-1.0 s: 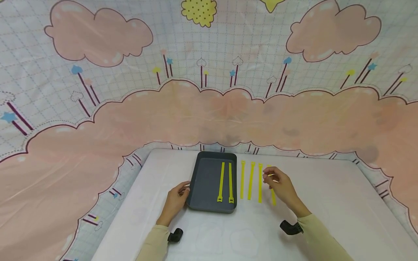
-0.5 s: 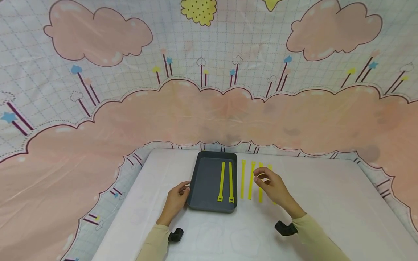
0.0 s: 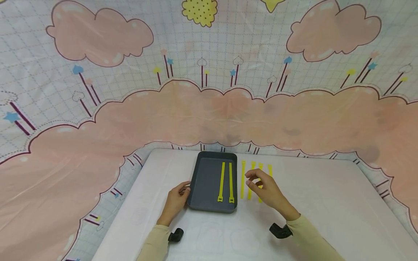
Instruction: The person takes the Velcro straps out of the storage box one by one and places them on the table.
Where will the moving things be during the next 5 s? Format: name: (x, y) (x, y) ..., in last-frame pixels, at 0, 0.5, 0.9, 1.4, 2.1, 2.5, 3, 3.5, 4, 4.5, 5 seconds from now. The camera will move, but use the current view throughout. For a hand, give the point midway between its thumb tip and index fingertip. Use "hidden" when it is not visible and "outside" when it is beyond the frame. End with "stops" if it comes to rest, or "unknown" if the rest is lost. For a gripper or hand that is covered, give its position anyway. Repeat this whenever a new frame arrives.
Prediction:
right hand: (241, 179) (231, 184) (226, 185) (220, 185) (214, 184) (212, 183) (213, 182) (214, 181) (213, 181) (212, 183) (211, 184)

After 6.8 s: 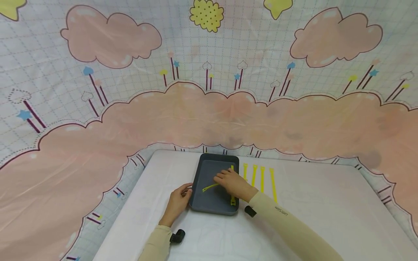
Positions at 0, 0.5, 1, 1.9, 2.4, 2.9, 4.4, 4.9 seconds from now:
yellow Velcro strap: (219, 183) (221, 180) (224, 176) (236, 180) (240, 179) (247, 179) (275, 182) (283, 182)
right hand: (215, 183) (216, 181) (218, 177) (228, 172) (234, 171) (241, 172) (271, 174) (278, 174)

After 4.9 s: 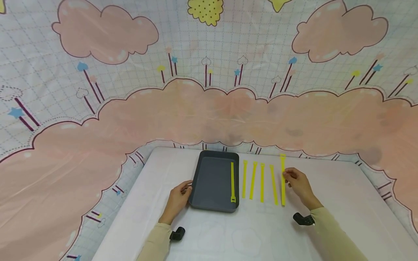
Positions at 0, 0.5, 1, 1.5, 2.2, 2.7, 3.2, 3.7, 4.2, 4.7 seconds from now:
right hand: (279, 172) (280, 175) (280, 178) (280, 180) (283, 175) (280, 174) (276, 172) (272, 171) (264, 173) (254, 178)

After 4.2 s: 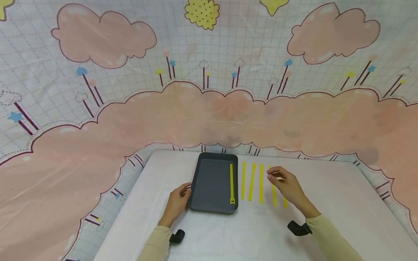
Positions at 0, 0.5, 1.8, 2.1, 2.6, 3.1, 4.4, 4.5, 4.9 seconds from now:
right hand: (262, 174) (253, 179) (236, 187) (231, 187) (228, 189) (226, 190) (232, 190) (233, 190) (233, 187)

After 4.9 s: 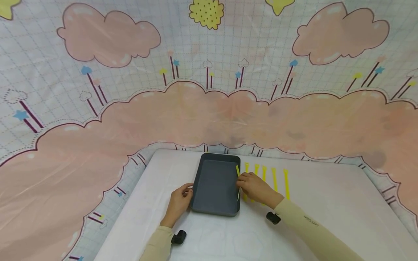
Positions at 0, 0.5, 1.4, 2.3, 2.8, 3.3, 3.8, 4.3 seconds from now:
yellow Velcro strap: (240, 183) (242, 183) (254, 188) (269, 185) (282, 185) (292, 184) (299, 184) (299, 186)
right hand: (235, 188) (235, 185) (244, 177) (261, 173) (276, 173) (287, 172) (294, 172) (293, 174)

